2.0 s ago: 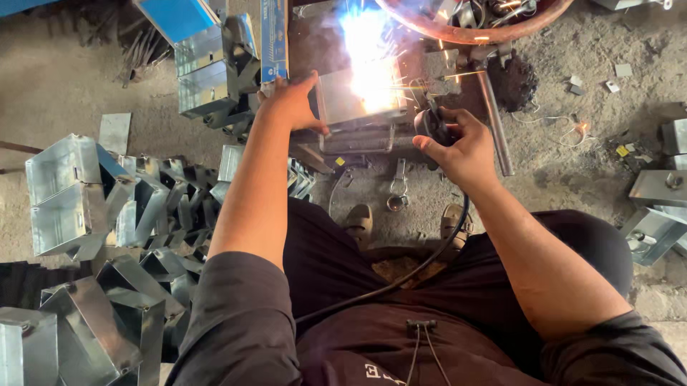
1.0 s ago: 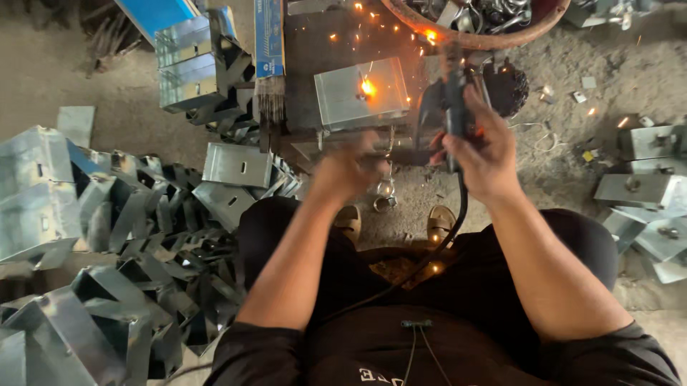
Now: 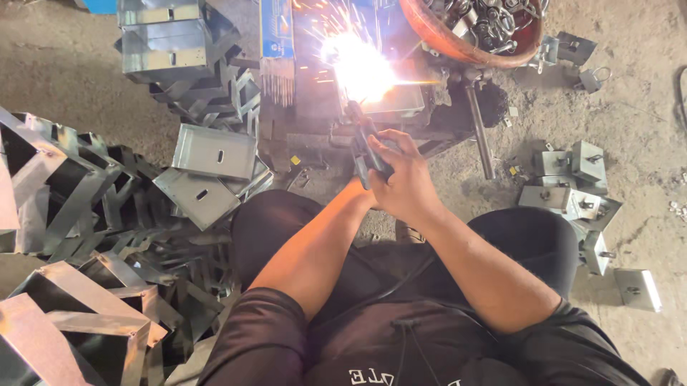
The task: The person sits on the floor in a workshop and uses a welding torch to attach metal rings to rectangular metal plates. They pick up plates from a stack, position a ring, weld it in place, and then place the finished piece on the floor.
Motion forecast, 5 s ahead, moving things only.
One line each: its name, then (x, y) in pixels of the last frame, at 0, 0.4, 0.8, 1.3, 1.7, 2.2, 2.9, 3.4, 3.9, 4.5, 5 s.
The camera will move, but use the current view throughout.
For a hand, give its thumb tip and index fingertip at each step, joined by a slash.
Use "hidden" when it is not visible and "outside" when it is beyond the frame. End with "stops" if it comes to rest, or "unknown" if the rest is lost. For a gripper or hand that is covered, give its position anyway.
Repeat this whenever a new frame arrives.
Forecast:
black welding electrode holder: (367, 142) (362, 142) (363, 140) (365, 135) (458, 106) (620, 237) (532, 266) (548, 264) stops
rectangular slotted metal plate: (378, 90) (378, 90) (378, 90) (378, 90) (378, 90) (362, 98) (362, 110) (583, 240) stops
rectangular slotted metal plate: hidden hidden hidden hidden hidden hidden hidden hidden hidden outside (123, 295)
left hand: (415, 167)/(413, 143) (413, 165)/(411, 140) (411, 167)/(410, 142) (405, 151)/(403, 126) (401, 194)/(401, 167) (328, 140)/(325, 61) (374, 135)/(416, 86) (522, 228)/(520, 184) (292, 233)/(273, 193) outside (48, 319)/(48, 318)
right hand: (375, 172)/(370, 135) (371, 173)/(368, 138) (374, 171)/(369, 136) (377, 169)/(374, 133) (452, 144)/(472, 99) (626, 229)/(590, 226) (533, 270)/(521, 277) (579, 269)/(566, 279) (513, 130)/(507, 132) (429, 109)/(430, 111) (423, 135)/(424, 130)

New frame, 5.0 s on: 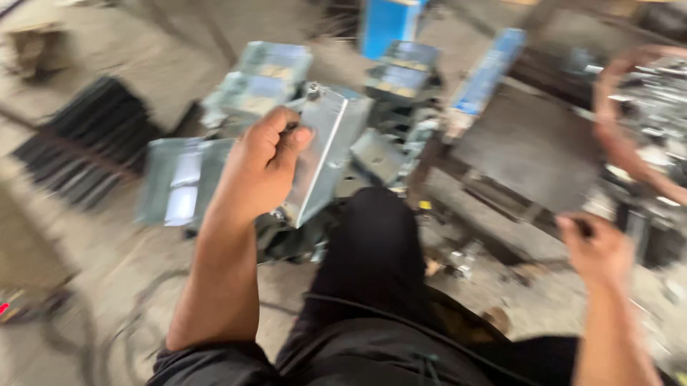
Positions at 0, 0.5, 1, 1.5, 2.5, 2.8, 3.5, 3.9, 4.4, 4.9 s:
rectangular slotted metal plate: (320, 155) (507, 186) (508, 191) (523, 183) (523, 183) (523, 183) (535, 176) (532, 156) (529, 160) (558, 197)
left hand: (301, 133)/(296, 137) (535, 181)/(533, 170) (566, 165)/(557, 148) (494, 377)/(490, 359) (471, 369)/(481, 345) (516, 287)/(510, 275) (657, 195)/(669, 175) outside outside (666, 173)/(679, 178)
right hand: (565, 224)/(569, 223) (562, 220)/(566, 219) (552, 216)/(559, 207) (576, 245)/(582, 241) (587, 247)/(594, 243) (590, 250)/(595, 245) (539, 215)/(548, 205) (530, 218)/(538, 212) (520, 223)/(524, 219) (541, 221)/(551, 203)

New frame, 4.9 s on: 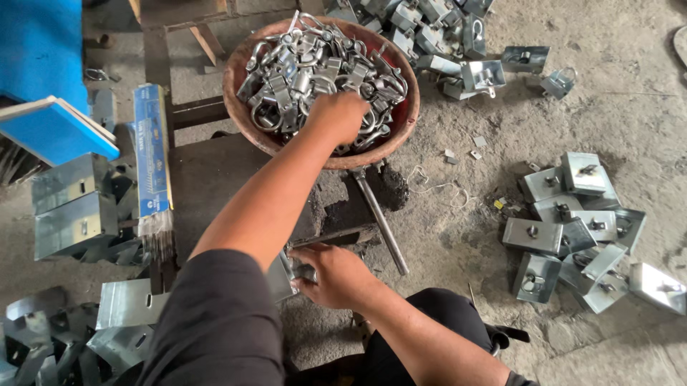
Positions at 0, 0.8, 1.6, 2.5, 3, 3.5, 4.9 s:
rectangular slotted metal plate: (275, 277) hidden (245, 225) (280, 254) (273, 258) (277, 267) (277, 267)
metal ring with tab: hidden hidden hidden hidden (326, 104) (266, 162) (265, 243)
metal-handled ball-peen hammer: (378, 214) (378, 214) (378, 214) (378, 214) (378, 214) (378, 214) (341, 229)
left hand: (346, 124)/(359, 115) (397, 63)/(377, 20) (387, 65)/(361, 35) (353, 107)/(339, 84) (335, 124)/(321, 115) (263, 173)/(268, 158) (260, 221)/(262, 218)
right hand: (297, 287)/(293, 255) (311, 282)/(303, 254) (321, 281)/(309, 252) (310, 281)/(301, 249) (306, 284)/(298, 254) (319, 220)/(342, 178) (375, 245)/(387, 238)

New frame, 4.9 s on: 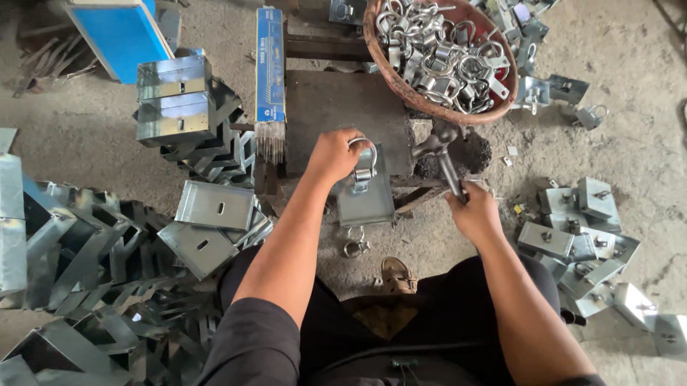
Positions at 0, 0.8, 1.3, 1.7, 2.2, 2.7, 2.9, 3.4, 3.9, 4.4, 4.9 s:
black welding electrode holder: (571, 318) (571, 318) (571, 318) (571, 318) (571, 318) (571, 318) (571, 318) (562, 264) (465, 171) (434, 177) (426, 177)
rectangular slotted metal plate: (364, 189) (364, 189) (364, 189) (366, 188) (356, 144) (349, 148) (350, 146) (348, 143) stops
metal ring with tab: (363, 163) (361, 160) (360, 176) (360, 177) (349, 116) (344, 139) (347, 135) (342, 133) (344, 133) stops
metal-handled ball-peen hammer: (448, 164) (459, 154) (412, 190) (509, 165) (462, 157) (480, 171) stops
left hand: (368, 142)/(367, 141) (365, 139)/(365, 135) (365, 157)/(368, 151) (359, 155)/(354, 144) (354, 166)/(350, 162) (354, 138)/(349, 134) (352, 132)/(346, 130) (347, 130)/(342, 125) stops
right hand: (447, 196)/(455, 195) (457, 200)/(463, 200) (423, 220)/(421, 201) (481, 186)/(477, 181) (457, 184)/(457, 167) (489, 195)/(494, 178) (535, 260)/(556, 253) (558, 264)/(559, 255) (466, 170)/(440, 162) (399, 207)/(427, 171) (391, 206)/(419, 171)

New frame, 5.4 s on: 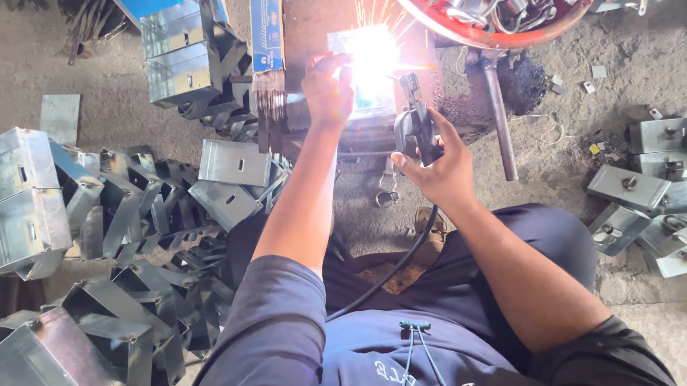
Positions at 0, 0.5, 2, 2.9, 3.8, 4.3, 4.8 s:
black welding electrode holder: (419, 124) (421, 125) (484, 143) (527, 199) (474, 164) (470, 150) (469, 152)
rectangular slotted metal plate: (361, 73) (362, 72) (356, 81) (353, 96) (360, 99) stops
metal ring with tab: hidden hidden (354, 73) (353, 118) (359, 94) hidden hidden
left hand: (349, 63)/(352, 59) (350, 63)/(354, 60) (358, 92)/(308, 74) (317, 151)/(391, 134) (319, 148)/(308, 73) (322, 145)/(313, 71) (322, 143)/(313, 67)
right hand: (397, 159)/(433, 110) (394, 158)/(431, 110) (471, 113)/(471, 104) (482, 131)/(486, 116) (423, 154)/(446, 120) (413, 154)/(436, 115) (416, 154)/(437, 117)

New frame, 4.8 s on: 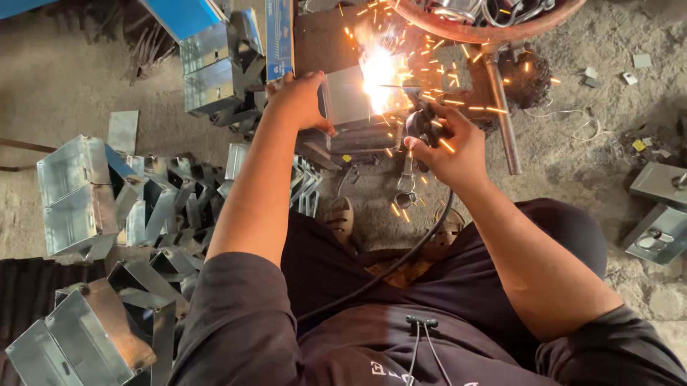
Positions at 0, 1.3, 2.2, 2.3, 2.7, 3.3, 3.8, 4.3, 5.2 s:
black welding electrode holder: (424, 125) (424, 124) (366, 159) (363, 159) (363, 150) (364, 146) (356, 156) (362, 147) (482, 150)
left hand: (329, 139)/(319, 71) (329, 136)/(319, 67) (428, 242)/(432, 221) (427, 235)/(433, 210) (469, 333)/(500, 300) (498, 317)/(500, 308) (459, 213)/(472, 194) (451, 242)/(466, 218) (420, 217)/(422, 198)
right hand: (408, 141)/(428, 104) (408, 139)/(430, 104) (376, 183)/(366, 151) (373, 182)/(362, 150) (372, 175)/(362, 140) (370, 167)/(365, 132) (368, 180)/(356, 148) (373, 171)/(363, 138) (478, 150)/(487, 108)

